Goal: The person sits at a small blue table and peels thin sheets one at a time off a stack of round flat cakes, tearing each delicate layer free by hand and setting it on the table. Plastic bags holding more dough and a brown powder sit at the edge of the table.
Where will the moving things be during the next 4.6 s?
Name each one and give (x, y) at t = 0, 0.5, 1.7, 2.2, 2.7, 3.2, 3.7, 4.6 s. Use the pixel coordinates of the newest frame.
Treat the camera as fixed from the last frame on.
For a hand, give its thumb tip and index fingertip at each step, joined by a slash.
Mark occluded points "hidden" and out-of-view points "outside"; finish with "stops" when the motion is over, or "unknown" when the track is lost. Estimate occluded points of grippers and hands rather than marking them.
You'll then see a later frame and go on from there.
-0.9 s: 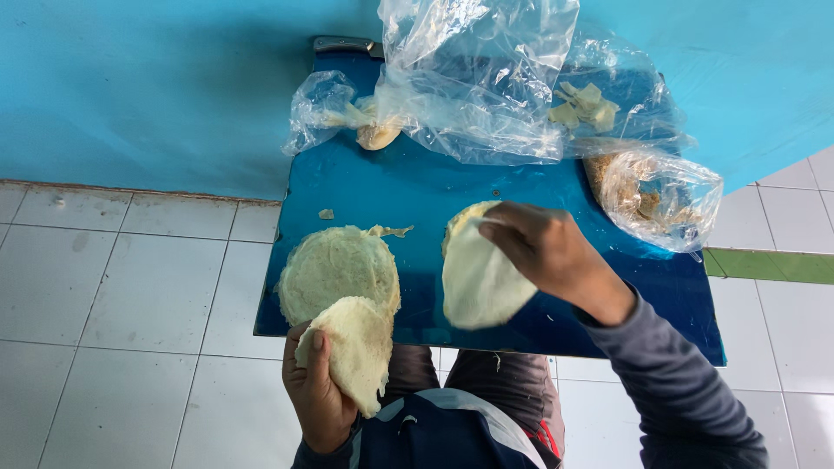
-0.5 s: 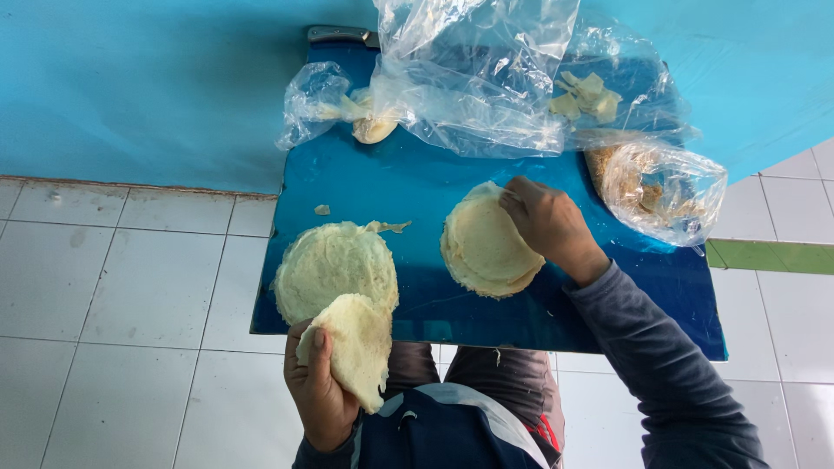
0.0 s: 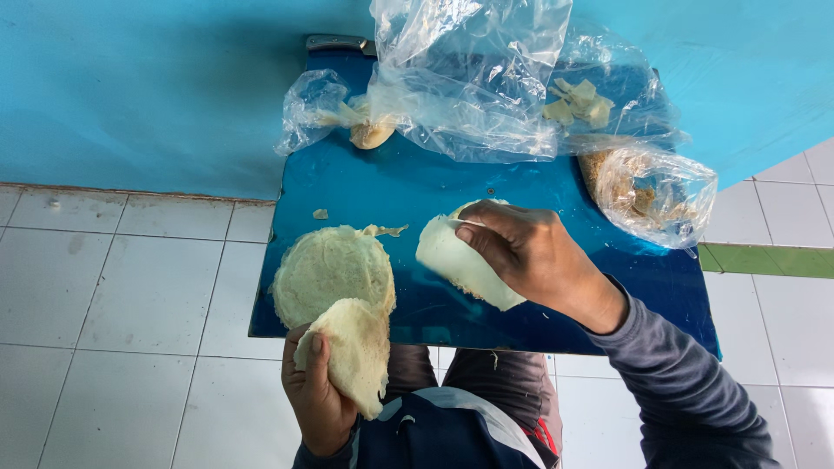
thin round pale sheet: (463, 259) (485, 247) stops
thin round pale sheet: hidden hidden hidden hidden hidden hidden (441, 333) (461, 329)
ragged layered pale dough sheet: (351, 352) (350, 352) (416, 296) (422, 306) (437, 318) (432, 329) (431, 331) (434, 338)
left hand: (315, 338)/(319, 328) (317, 338)/(324, 326) (395, 316)/(402, 279) (419, 329)/(406, 285) (420, 332)/(415, 299) (416, 332)/(413, 324) (416, 330)/(422, 312) (392, 326)/(399, 324)
right hand: (465, 240)/(462, 228) (494, 209)/(498, 200) (428, 359)/(441, 310) (446, 337)/(445, 326) (464, 315)/(458, 308) (437, 339)/(440, 312) (454, 349)/(454, 338) (505, 301)/(503, 299)

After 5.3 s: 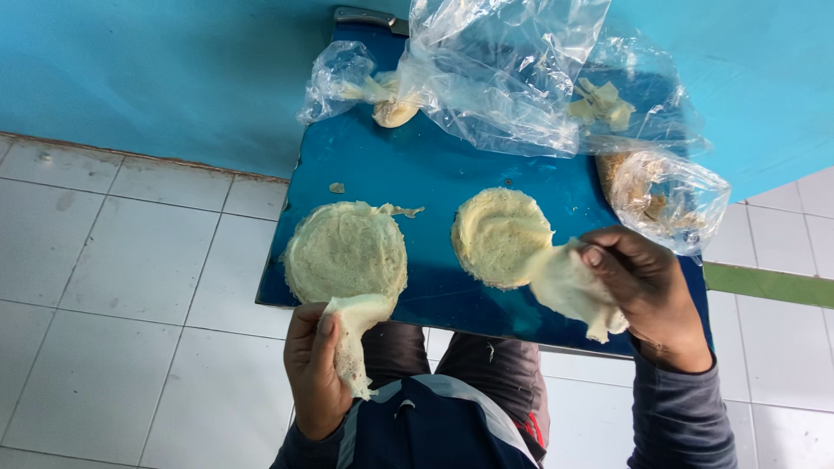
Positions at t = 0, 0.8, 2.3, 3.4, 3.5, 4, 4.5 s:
thin round pale sheet: (576, 287) (504, 243) (504, 239) (506, 226) stops
right hand: (590, 256)/(580, 251) (523, 201)/(525, 195) (542, 189)/(545, 168) (462, 265)/(481, 262) (465, 260)/(480, 260) (478, 258)/(485, 254) (464, 274)/(476, 256)

